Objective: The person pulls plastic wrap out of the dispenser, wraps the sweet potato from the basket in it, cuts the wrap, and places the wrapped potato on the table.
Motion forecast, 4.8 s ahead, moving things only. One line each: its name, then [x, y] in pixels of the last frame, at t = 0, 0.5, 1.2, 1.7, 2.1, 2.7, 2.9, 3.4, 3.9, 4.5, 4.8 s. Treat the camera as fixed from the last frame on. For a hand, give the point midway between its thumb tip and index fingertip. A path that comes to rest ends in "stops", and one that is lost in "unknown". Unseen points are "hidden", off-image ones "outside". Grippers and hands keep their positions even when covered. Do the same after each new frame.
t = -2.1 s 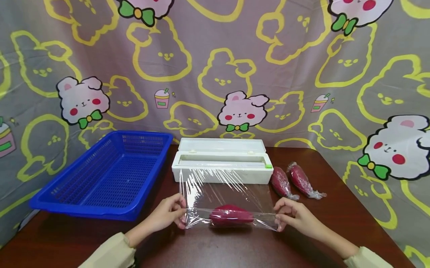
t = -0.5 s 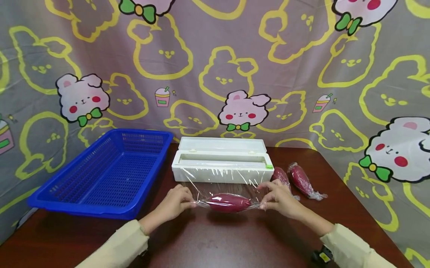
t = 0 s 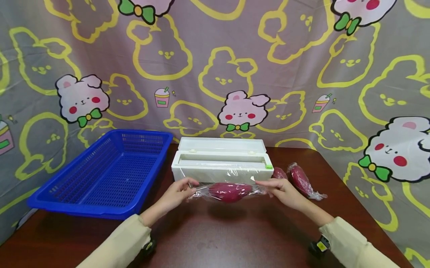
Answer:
purple sweet potato: [230, 192] [230, 187] [228, 183] [227, 180] [227, 183] [226, 190] [226, 191] [226, 191] [218, 196] stops
clear plastic wrap sheet: [228, 187] [229, 184] [228, 181] [226, 178] [226, 181] [226, 187] [227, 187] [228, 185] [204, 183] stops
left hand: [197, 188] [207, 187] [205, 185] [204, 177] [209, 177] [210, 186] [211, 188] [214, 182] [246, 174] [269, 169] [269, 167]
right hand: [259, 187] [251, 184] [247, 178] [241, 181] [241, 186] [241, 190] [241, 190] [265, 167] stops

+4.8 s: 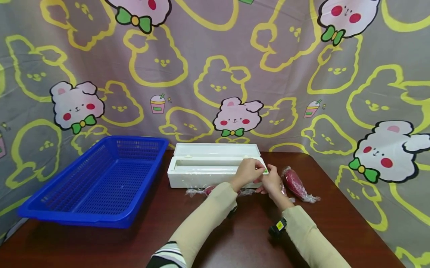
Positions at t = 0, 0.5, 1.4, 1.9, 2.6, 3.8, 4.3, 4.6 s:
green slide cutter: [265, 173] [264, 171] [261, 170] [245, 171] [221, 169] [187, 167] [177, 168] [172, 168]
left hand: [264, 170] [263, 167] [259, 171] [244, 172] [220, 171] [184, 169] [174, 168] [169, 169]

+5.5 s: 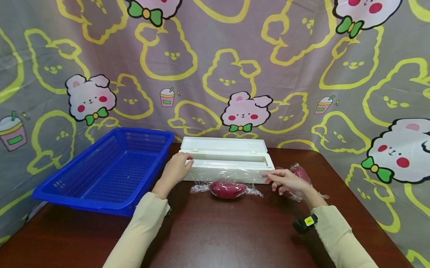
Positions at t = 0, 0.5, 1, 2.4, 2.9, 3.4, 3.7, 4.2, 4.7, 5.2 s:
purple sweet potato: [227, 189] [227, 189] [230, 194] [232, 220] [232, 214] [232, 209] [233, 207] [233, 204] [232, 201] [231, 201]
clear plastic wrap sheet: [227, 184] [229, 185] [231, 192] [231, 218] [231, 212] [232, 205] [233, 204] [234, 201] [233, 198] [231, 198]
left hand: [192, 160] [210, 163] [223, 182] [219, 221] [220, 214] [221, 204] [217, 204] [218, 200] [219, 195] [218, 196]
right hand: [266, 177] [265, 185] [248, 185] [245, 223] [244, 218] [245, 214] [246, 213] [250, 210] [243, 206] [243, 202]

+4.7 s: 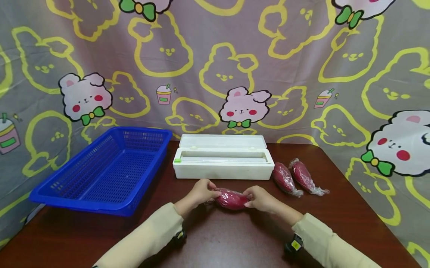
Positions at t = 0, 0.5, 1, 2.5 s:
purple sweet potato: [232, 199] [231, 199] [232, 201] [271, 194]
clear plastic wrap sheet: [232, 198] [231, 199] [232, 201] [271, 194]
left hand: [218, 193] [218, 194] [220, 197] [230, 199]
right hand: [243, 203] [242, 200] [243, 200] [276, 202]

